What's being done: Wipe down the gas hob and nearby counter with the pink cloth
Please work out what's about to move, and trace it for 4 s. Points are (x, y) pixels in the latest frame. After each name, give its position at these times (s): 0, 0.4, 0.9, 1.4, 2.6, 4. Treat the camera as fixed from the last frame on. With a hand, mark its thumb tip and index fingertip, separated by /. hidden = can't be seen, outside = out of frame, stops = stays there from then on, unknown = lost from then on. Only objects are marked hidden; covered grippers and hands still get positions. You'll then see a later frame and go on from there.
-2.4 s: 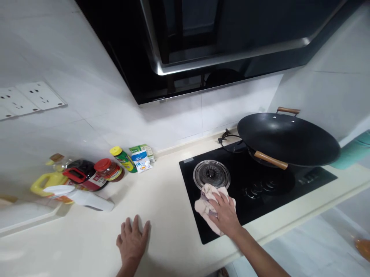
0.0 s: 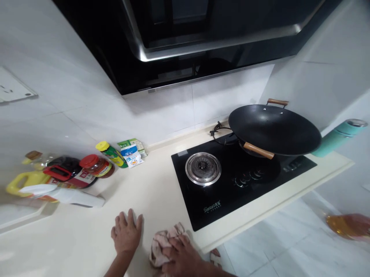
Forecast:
pink cloth: (166, 246) (189, 237) (217, 200) (236, 198) (248, 189) (221, 185)
left hand: (139, 219)/(132, 212) (177, 232)/(180, 219) (181, 231)/(182, 218) (193, 217)/(194, 205) stops
right hand: outside/(164, 269) (196, 262)/(192, 240) (211, 208)/(212, 198) (235, 205)/(231, 195) (249, 195)/(247, 188) (218, 190)/(214, 178)

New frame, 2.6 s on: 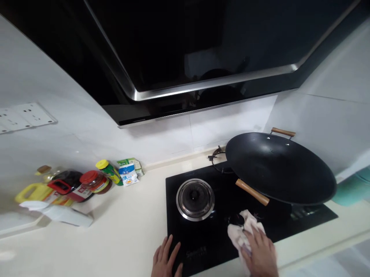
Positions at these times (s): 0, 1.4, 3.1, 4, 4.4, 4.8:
pink cloth: (246, 233) (212, 222) (221, 208) (217, 215) (209, 181) (193, 179)
right hand: (245, 243)/(245, 231) (208, 229)/(207, 213) (212, 211)/(213, 204) (214, 218)/(211, 206) (205, 183)/(204, 175) (183, 185)/(183, 176)

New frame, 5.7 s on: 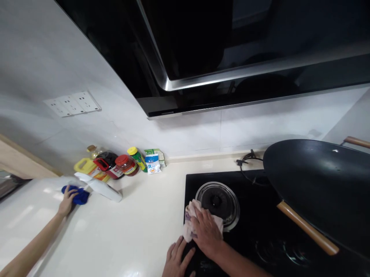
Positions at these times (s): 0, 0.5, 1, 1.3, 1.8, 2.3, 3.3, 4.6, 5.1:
pink cloth: (200, 222) (195, 181) (224, 180) (241, 203) (216, 239) (194, 211) (246, 214) (202, 238) (204, 238)
left hand: (190, 268)/(193, 249) (191, 270)/(194, 249) (190, 269)/(194, 249) (191, 269)/(195, 248) (190, 267)/(195, 248) (191, 269)/(195, 249) (190, 269)/(194, 248) (190, 266)/(191, 247) (186, 261)/(186, 243)
right hand: (190, 232)/(191, 218) (192, 185)/(191, 178) (219, 180)/(221, 178) (234, 200)/(237, 195) (205, 242)/(206, 229) (183, 221)/(186, 208) (238, 211)/(238, 201) (199, 256)/(194, 232) (228, 258)/(220, 246)

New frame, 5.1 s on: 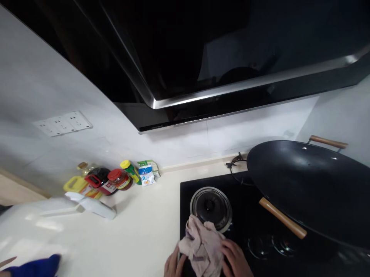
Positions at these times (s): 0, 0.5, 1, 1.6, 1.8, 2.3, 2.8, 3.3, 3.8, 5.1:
pink cloth: (202, 246) (206, 239) (191, 237) (187, 209) (189, 216) (190, 193) (196, 188) (193, 234) (194, 188) (192, 192)
left hand: (187, 275)/(185, 255) (210, 252)/(206, 236) (193, 243)/(189, 233) (194, 207)/(192, 196) (193, 217)/(193, 205) (196, 192)/(196, 184) (200, 188)/(200, 180) (192, 239)/(196, 226) (199, 187)/(197, 179) (195, 193)/(194, 184)

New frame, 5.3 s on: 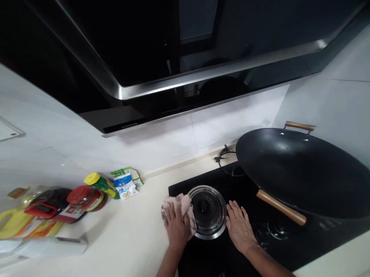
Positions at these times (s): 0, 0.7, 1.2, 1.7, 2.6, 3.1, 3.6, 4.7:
pink cloth: (179, 214) (177, 206) (181, 224) (214, 254) (176, 204) (179, 217) (183, 256) (162, 273)
left hand: (182, 215)/(179, 203) (184, 207)/(179, 199) (186, 226)/(183, 214) (232, 261)/(222, 237) (181, 202)/(177, 193) (182, 218)/(179, 205) (182, 262)/(182, 243) outside/(165, 262)

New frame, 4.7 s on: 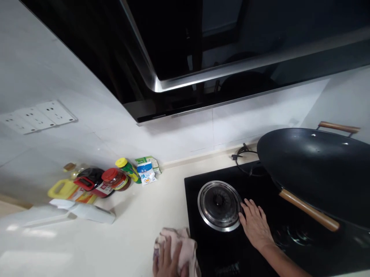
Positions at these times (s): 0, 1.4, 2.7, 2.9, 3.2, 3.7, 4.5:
pink cloth: (176, 251) (203, 175) (226, 251) (229, 252) (224, 254) (217, 253) (242, 220)
left hand: (180, 262)/(181, 241) (211, 174)/(209, 169) (242, 267)/(237, 244) (220, 255)/(217, 234) (172, 240)/(171, 227) (177, 240)/(170, 227) (178, 241)/(170, 228)
right hand: (240, 214)/(241, 203) (239, 212)/(239, 203) (241, 213)/(241, 204) (241, 213)/(241, 204) (241, 213)/(240, 203) (226, 240)/(219, 224) (241, 213)/(240, 205)

